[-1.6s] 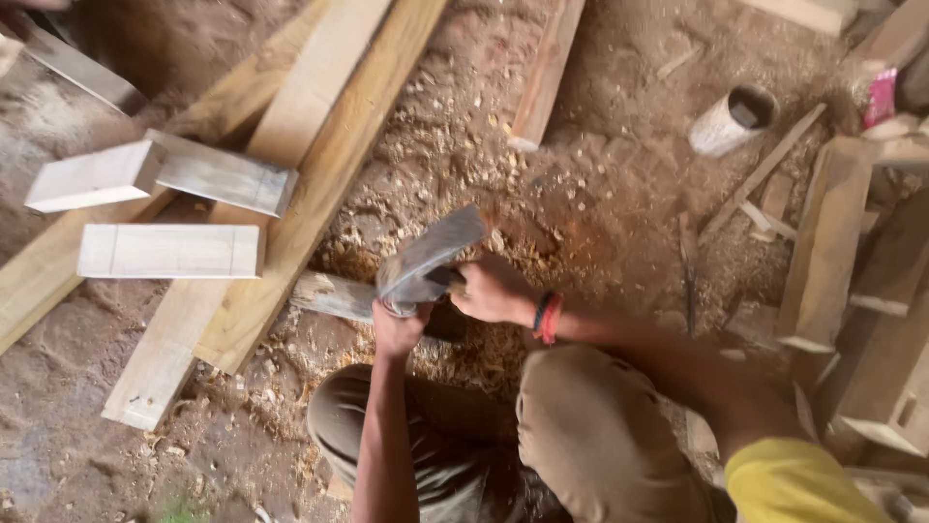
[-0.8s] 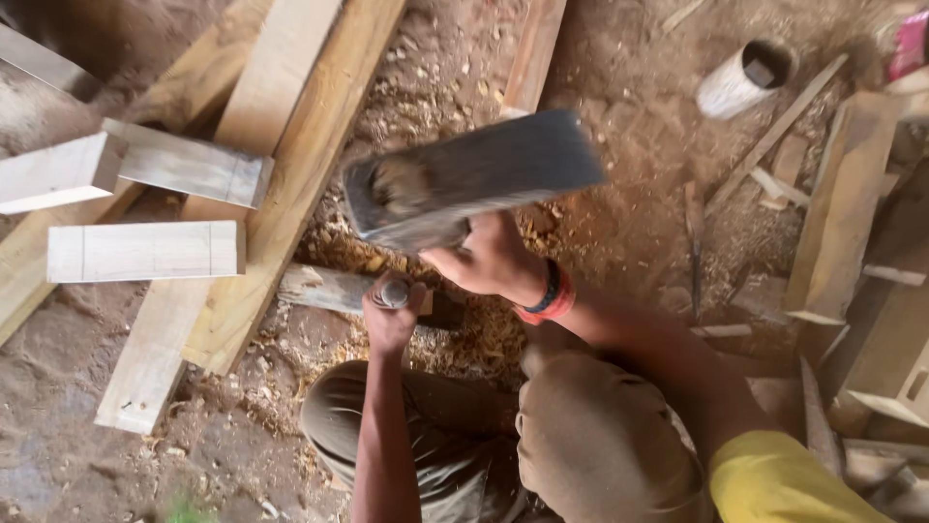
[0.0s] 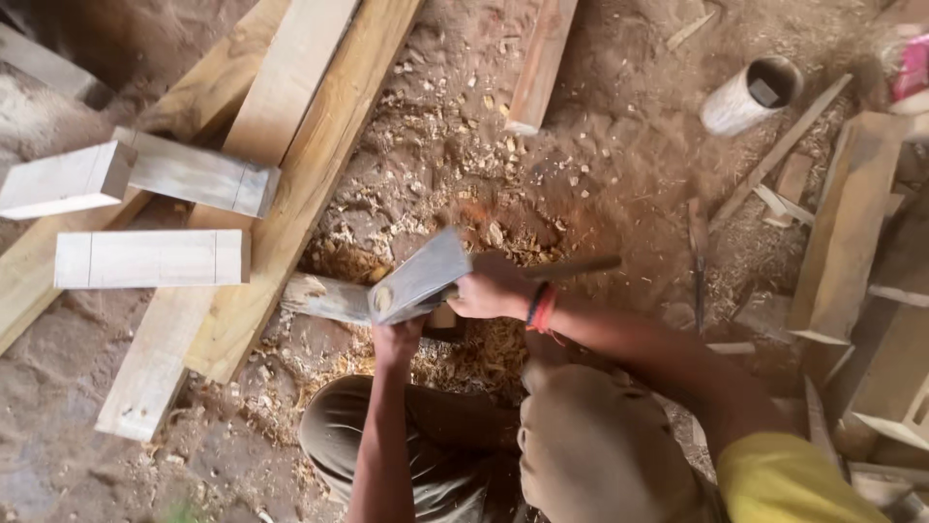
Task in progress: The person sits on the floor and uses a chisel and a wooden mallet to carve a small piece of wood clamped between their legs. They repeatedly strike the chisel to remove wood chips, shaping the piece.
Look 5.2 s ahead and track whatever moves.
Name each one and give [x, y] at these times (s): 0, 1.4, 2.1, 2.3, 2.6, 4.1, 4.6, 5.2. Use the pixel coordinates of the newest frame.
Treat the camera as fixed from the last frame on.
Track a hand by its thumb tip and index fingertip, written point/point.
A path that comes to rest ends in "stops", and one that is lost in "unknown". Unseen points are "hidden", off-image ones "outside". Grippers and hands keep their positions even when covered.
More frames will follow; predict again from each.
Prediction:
metal adze hammer with wooden handle: [428, 279] [584, 247] [580, 163] [442, 263] [500, 214] [601, 220] [606, 235] [464, 167]
chisel with round metal-capped handle: hidden [344, 293] [374, 298] [380, 303] [401, 295] [400, 304] [365, 301] [391, 286]
left hand: [398, 304]/[416, 281] [356, 275]/[365, 276] [397, 282]/[398, 291] [402, 290]/[408, 288] [422, 287]/[418, 295] [427, 296]/[423, 307] [391, 289]/[394, 291] [413, 278]/[409, 290]
right hand: [448, 285]/[450, 275] [502, 234]/[509, 232] [482, 226]/[505, 238] [434, 277]/[423, 261] [457, 271]/[452, 245] [480, 271]/[475, 262] [498, 285]/[497, 267] [439, 260]/[440, 238]

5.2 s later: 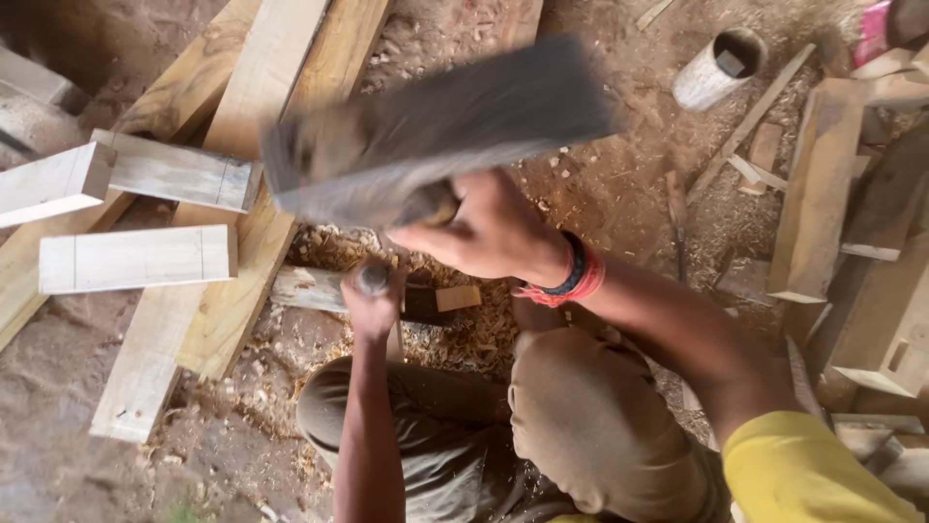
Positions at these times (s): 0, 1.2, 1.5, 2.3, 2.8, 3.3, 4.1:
metal adze hammer with wooden handle: [436, 142] [376, 180] [393, 239] [390, 201] [394, 258] [520, 221] [566, 211]
chisel with round metal-capped handle: [374, 276] [368, 257] [366, 275] [367, 281] [385, 267] [402, 253] [367, 251]
left hand: [396, 267]/[392, 279] [383, 256]/[382, 270] [387, 277]/[386, 285] [388, 271]/[388, 274] [387, 280]/[374, 257] [404, 237]/[417, 258] [389, 234]/[389, 238]
right hand: [417, 235]/[417, 213] [401, 246]/[381, 226] [406, 240]/[401, 227] [422, 252]/[412, 240] [423, 266]/[431, 269] [455, 234]/[465, 233] [488, 215]/[493, 214]

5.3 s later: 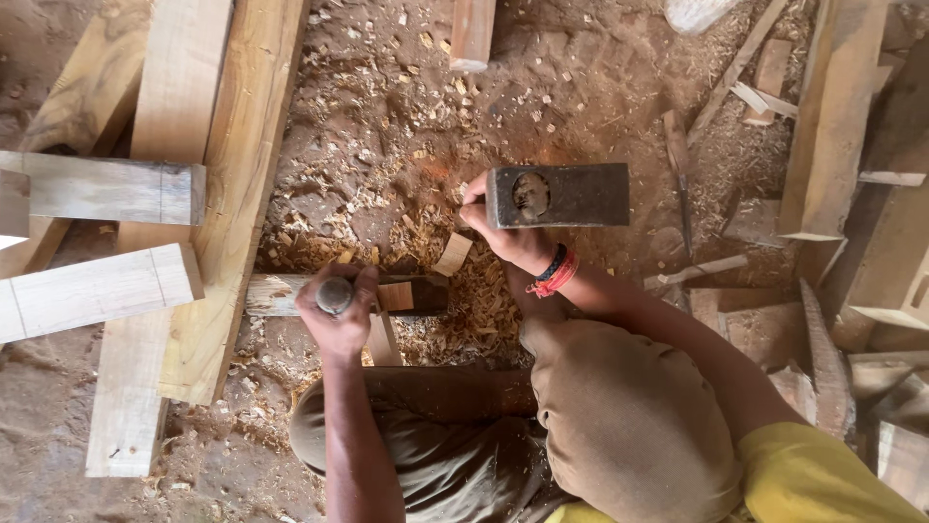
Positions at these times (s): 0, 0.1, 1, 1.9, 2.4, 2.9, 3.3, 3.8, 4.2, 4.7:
metal adze hammer with wooden handle: [552, 198] [549, 209] [417, 241] [374, 275] [362, 283] [475, 202] [377, 292] [339, 310] [344, 285] [353, 294]
left hand: [367, 269]/[366, 280] [364, 268]/[364, 278] [371, 301]/[360, 284] [363, 303]/[356, 282] [372, 292]/[352, 276] [360, 284]/[361, 291] [378, 318]/[355, 284] [381, 301]/[359, 283] [368, 300]/[352, 283] [372, 300]/[363, 283]
right hand: [464, 207]/[471, 207] [460, 220]/[466, 209] [401, 274]/[413, 266] [400, 285]/[419, 281] [415, 290]/[429, 286] [432, 261]/[429, 233] [410, 295]/[403, 267] [385, 296]/[390, 292] [375, 304]/[363, 280] [356, 309]/[370, 296]

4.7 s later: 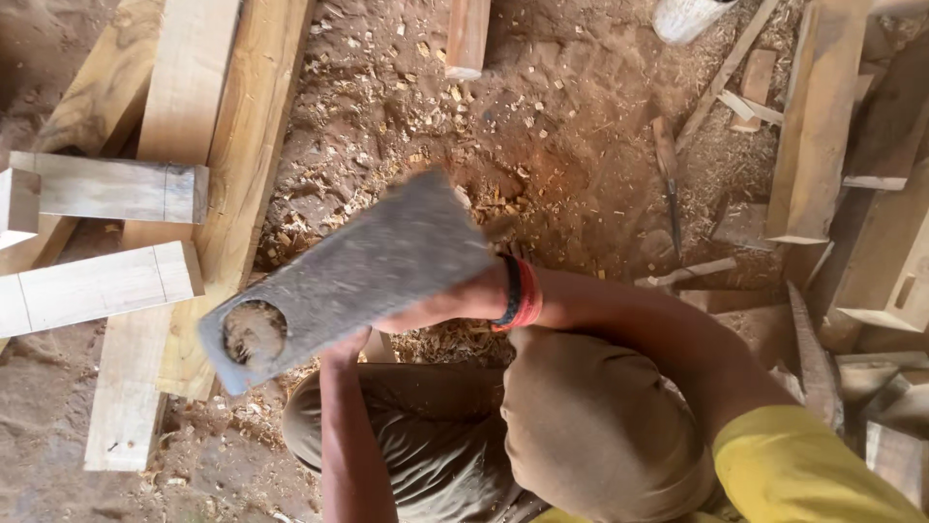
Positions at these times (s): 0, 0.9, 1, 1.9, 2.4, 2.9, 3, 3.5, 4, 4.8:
metal adze hammer with wooden handle: [348, 283] [393, 238] [433, 239] [388, 268] [393, 260] [418, 243] [367, 250] [403, 241] [511, 159] [520, 163]
chisel with round metal-capped handle: hidden hidden [345, 237] hidden hidden hidden hidden [355, 285] [253, 251] [297, 320]
left hand: [367, 297]/[358, 280] [356, 250]/[363, 253] [352, 228]/[369, 243] [365, 274]/[381, 265] [354, 271]/[366, 252] [380, 278]/[378, 260] [377, 278]/[373, 256] [381, 275]/[372, 247] [284, 264]/[269, 238] [318, 303]/[315, 302]
right hand: [351, 298]/[365, 287] [396, 269]/[384, 244] [399, 267]/[384, 242] [393, 257]/[379, 232] [399, 266]/[391, 244] [390, 260]/[382, 246] [399, 259]/[392, 248] [403, 257]/[395, 238] [435, 196]/[435, 205] [441, 185]/[449, 188]

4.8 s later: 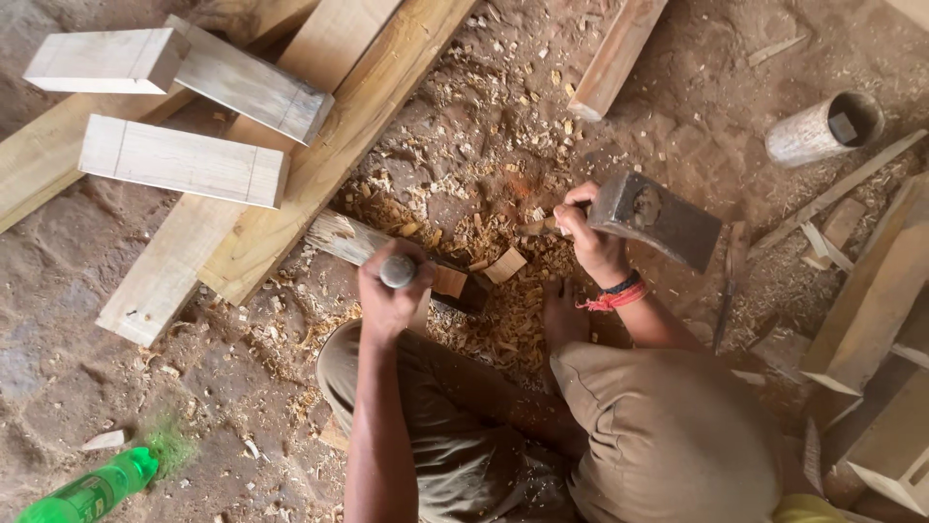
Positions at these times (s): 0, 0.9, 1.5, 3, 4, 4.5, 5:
metal adze hammer with wooden handle: [646, 218] [507, 208] [513, 223] [468, 250] [476, 216] [436, 256] [606, 254]
chisel with round metal-capped handle: [399, 272] [425, 255] [437, 260] [408, 281] [415, 274] [408, 277] [403, 264]
left hand: [424, 265]/[421, 263] [439, 266]/[444, 261] [454, 276]/[456, 253] [432, 269]/[418, 259] [433, 266]/[415, 261] [444, 268]/[416, 261] [398, 246]/[394, 250]
right hand: [564, 209]/[570, 215] [479, 267]/[495, 262] [489, 271]/[494, 252] [466, 283]/[467, 270] [477, 258]/[483, 256] [439, 287]/[438, 271] [536, 247]/[535, 249]

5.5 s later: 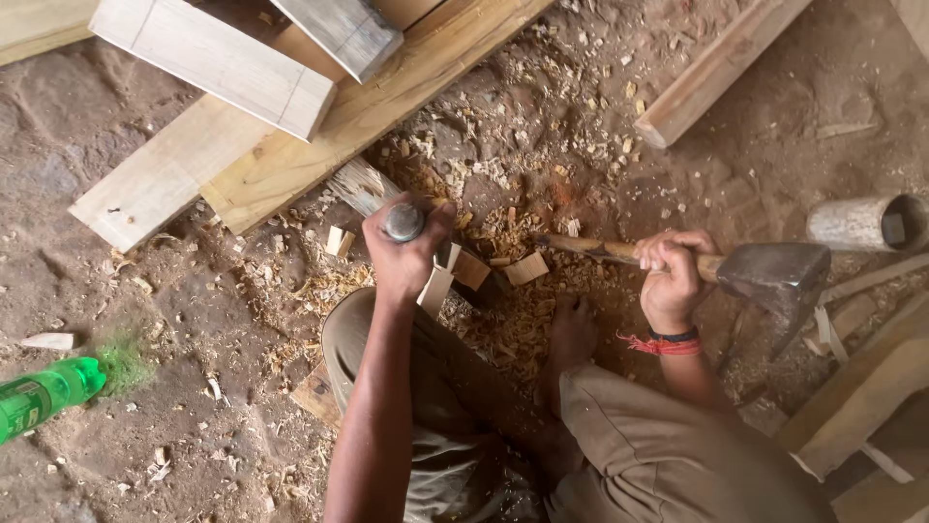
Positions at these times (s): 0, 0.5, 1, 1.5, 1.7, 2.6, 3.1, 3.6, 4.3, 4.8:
metal adze hammer with wooden handle: [748, 273] [729, 292] [834, 300] outside [749, 274] [720, 228] [580, 256] [536, 234] [657, 197] [641, 211]
chisel with round metal-capped handle: [405, 224] [441, 235] [472, 235] [483, 237] [485, 238] [487, 244] [485, 263] [471, 252] [477, 250] [452, 209]
left hand: [448, 206]/[442, 215] [475, 234]/[467, 238] [495, 241]/[488, 241] [503, 257]/[500, 241] [500, 262]/[502, 245] [508, 265]/[512, 244] [483, 261]/[510, 240] [483, 262]/[506, 238] [489, 265]/[493, 253] [456, 219]/[460, 208]
right hand: [669, 245]/[674, 245] [658, 254]/[655, 260] [658, 254]/[672, 251] [703, 282]/[715, 289] [572, 264]/[567, 243] [620, 283]/[623, 282] [551, 301]/[555, 287] [538, 276]/[537, 261] [562, 252]/[571, 257] [553, 243]/[557, 242]

